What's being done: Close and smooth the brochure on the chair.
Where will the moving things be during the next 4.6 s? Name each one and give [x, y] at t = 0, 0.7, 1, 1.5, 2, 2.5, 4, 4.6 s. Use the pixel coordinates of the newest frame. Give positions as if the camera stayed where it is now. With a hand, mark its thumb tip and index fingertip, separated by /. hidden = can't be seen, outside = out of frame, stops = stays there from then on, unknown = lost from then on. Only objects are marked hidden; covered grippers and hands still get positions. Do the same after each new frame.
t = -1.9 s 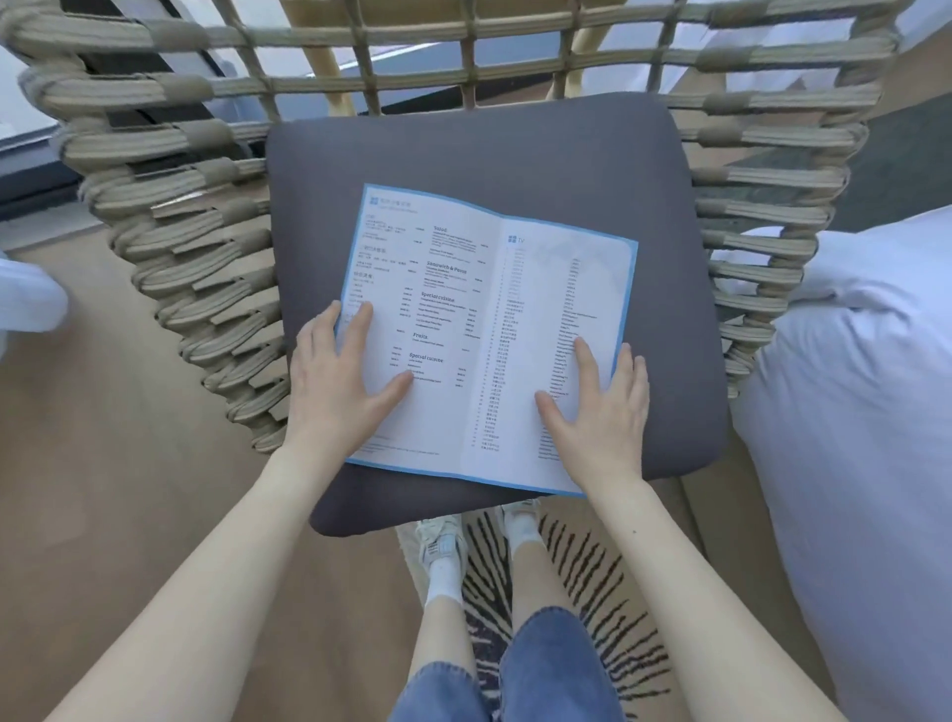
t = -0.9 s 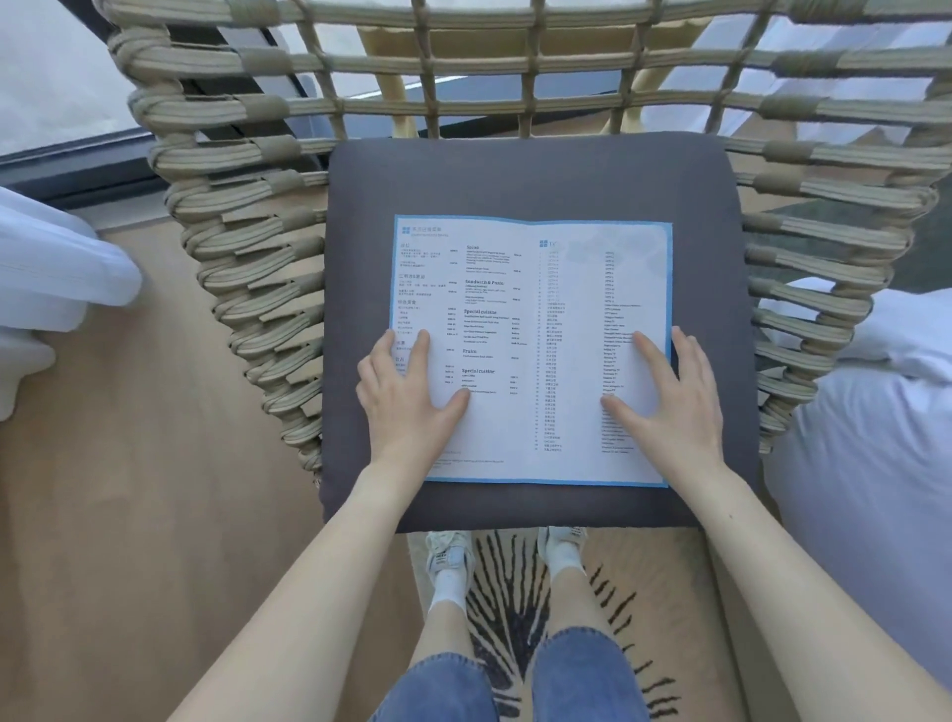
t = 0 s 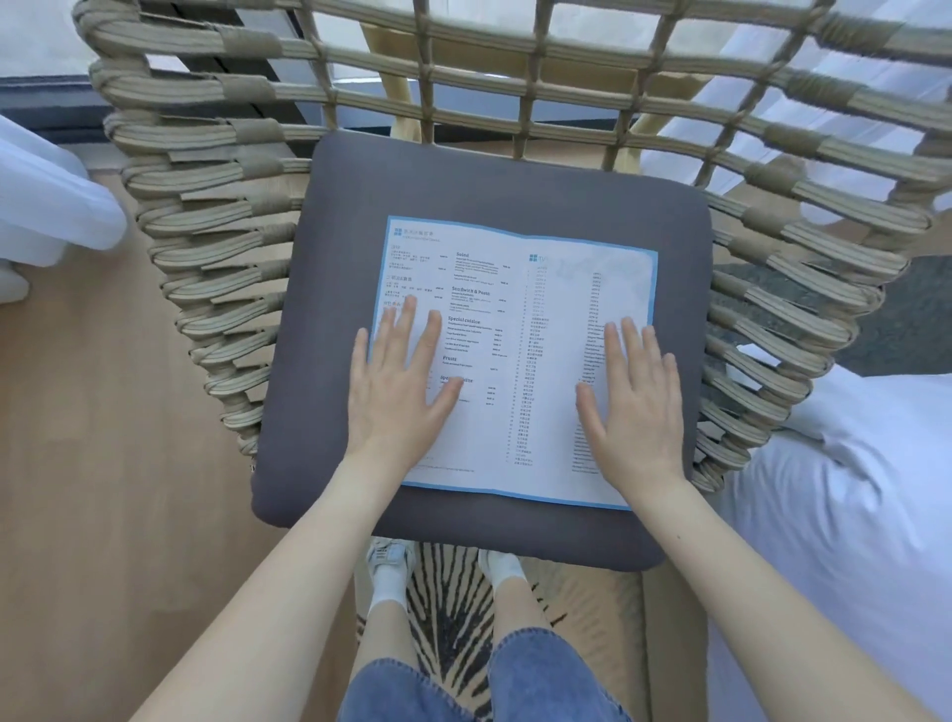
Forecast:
white brochure with blue border: [512, 365] [507, 361] [507, 364] [509, 364] [509, 367] [511, 365] [557, 366] [560, 366]
left hand: [453, 374]/[430, 313] [482, 363]/[474, 311] [428, 370]/[417, 316] [429, 371]/[417, 317] [410, 366]/[371, 307] [425, 364]/[407, 299] [634, 404]/[612, 342] [623, 391]/[612, 338]
right hand: [588, 382]/[617, 329] [547, 371]/[564, 325] [605, 383]/[626, 338] [604, 382]/[625, 337] [579, 418]/[629, 352] [579, 415]/[631, 351] [651, 415]/[680, 372] [655, 414]/[683, 370]

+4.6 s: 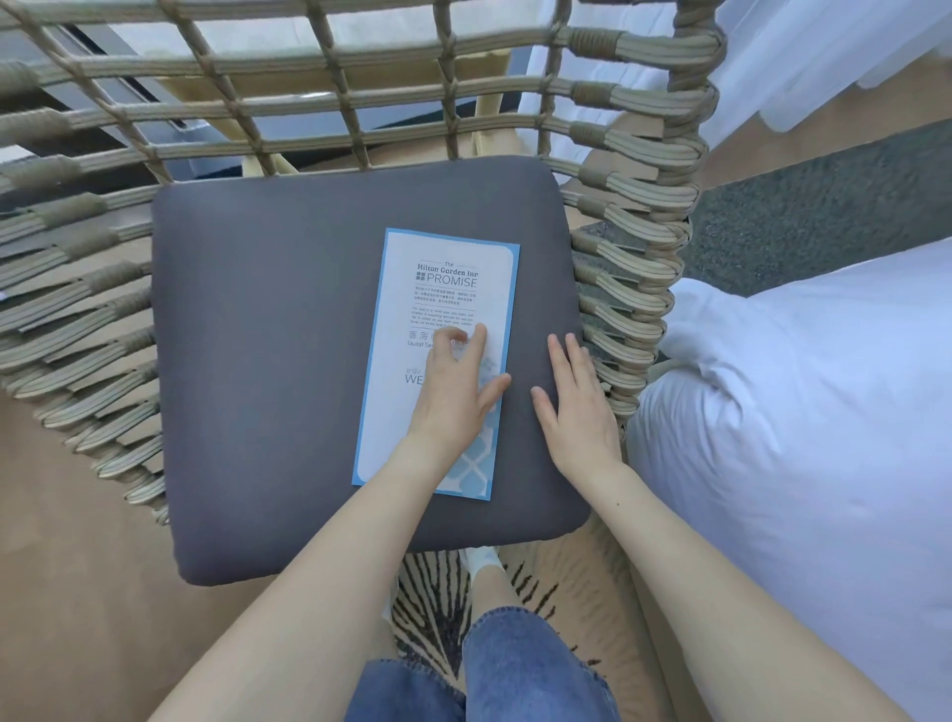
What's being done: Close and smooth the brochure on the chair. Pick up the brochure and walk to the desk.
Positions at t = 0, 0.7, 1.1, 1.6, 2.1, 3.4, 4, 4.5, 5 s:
white brochure with blue border: [439, 363] [437, 364] [441, 368] [442, 371] [433, 373] [442, 364] [435, 377] [436, 375] [425, 389]
left hand: [502, 372]/[482, 324] [426, 292]/[422, 249] [427, 292]/[425, 251] [412, 299]/[408, 253] [398, 338]/[387, 283] [405, 434]/[393, 381] [402, 426]/[374, 352] [411, 397]/[381, 339] [372, 405]/[355, 333]
right hand: [540, 386]/[557, 337] [449, 287]/[456, 243] [447, 292]/[456, 250] [468, 300]/[492, 257] [459, 325]/[472, 274] [466, 428]/[481, 378] [482, 405]/[503, 348] [455, 394]/[477, 345] [464, 415]/[482, 347]

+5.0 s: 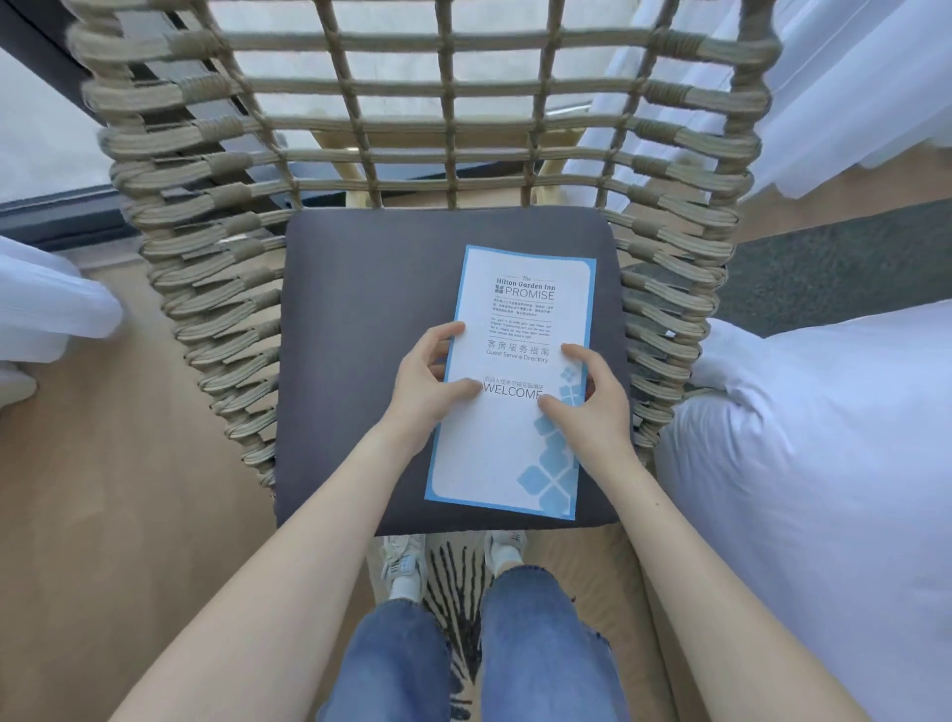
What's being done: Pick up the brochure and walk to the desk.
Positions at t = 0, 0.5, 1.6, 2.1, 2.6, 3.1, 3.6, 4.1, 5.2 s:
white brochure with blue border: [516, 380] [586, 242] hidden hidden hidden hidden hidden hidden hidden
left hand: [475, 389]/[465, 333] [397, 278]/outside unknown
right hand: [545, 402]/[561, 352] [738, 296]/[891, 11] unknown

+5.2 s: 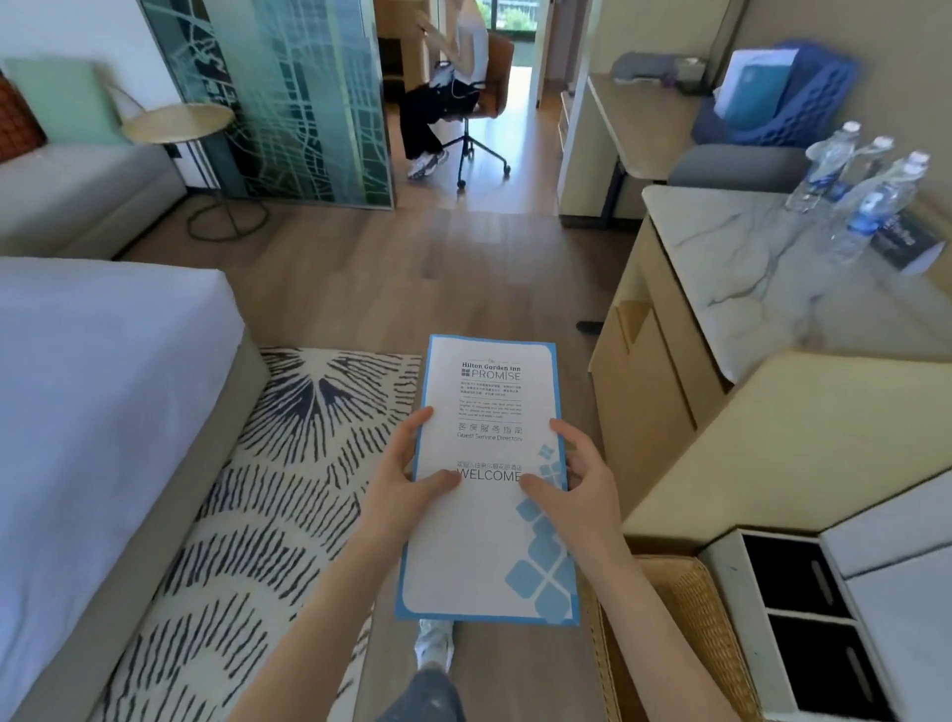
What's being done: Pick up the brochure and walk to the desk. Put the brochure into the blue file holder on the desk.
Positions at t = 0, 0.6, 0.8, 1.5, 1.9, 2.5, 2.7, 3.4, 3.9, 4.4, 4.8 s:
white brochure with blue border: [489, 470] [515, 218] [526, 177] [554, 105] [597, 92] [674, 78] [688, 83] [741, 55] [761, 70] [763, 75] [755, 90]
left hand: [456, 472]/[435, 411] [496, 215]/[488, 187] [510, 175]/[502, 148] [542, 102]/[543, 83] [584, 90]/[593, 71] [662, 75]/[677, 61] [678, 79]/[696, 66] [721, 58]/[747, 34] [734, 77]/[755, 54] [736, 81]/[756, 58] [727, 99]/[744, 83]
right hand: [523, 478]/[549, 425] [535, 229]/[554, 201] [541, 182]/[560, 160] [565, 113]/[582, 98] [605, 99]/[624, 88] [678, 89]/[699, 76] [690, 93]/[712, 81] [731, 72]/[764, 53] [757, 89]/[787, 64] [760, 97]/[786, 71] [752, 109]/[776, 85]

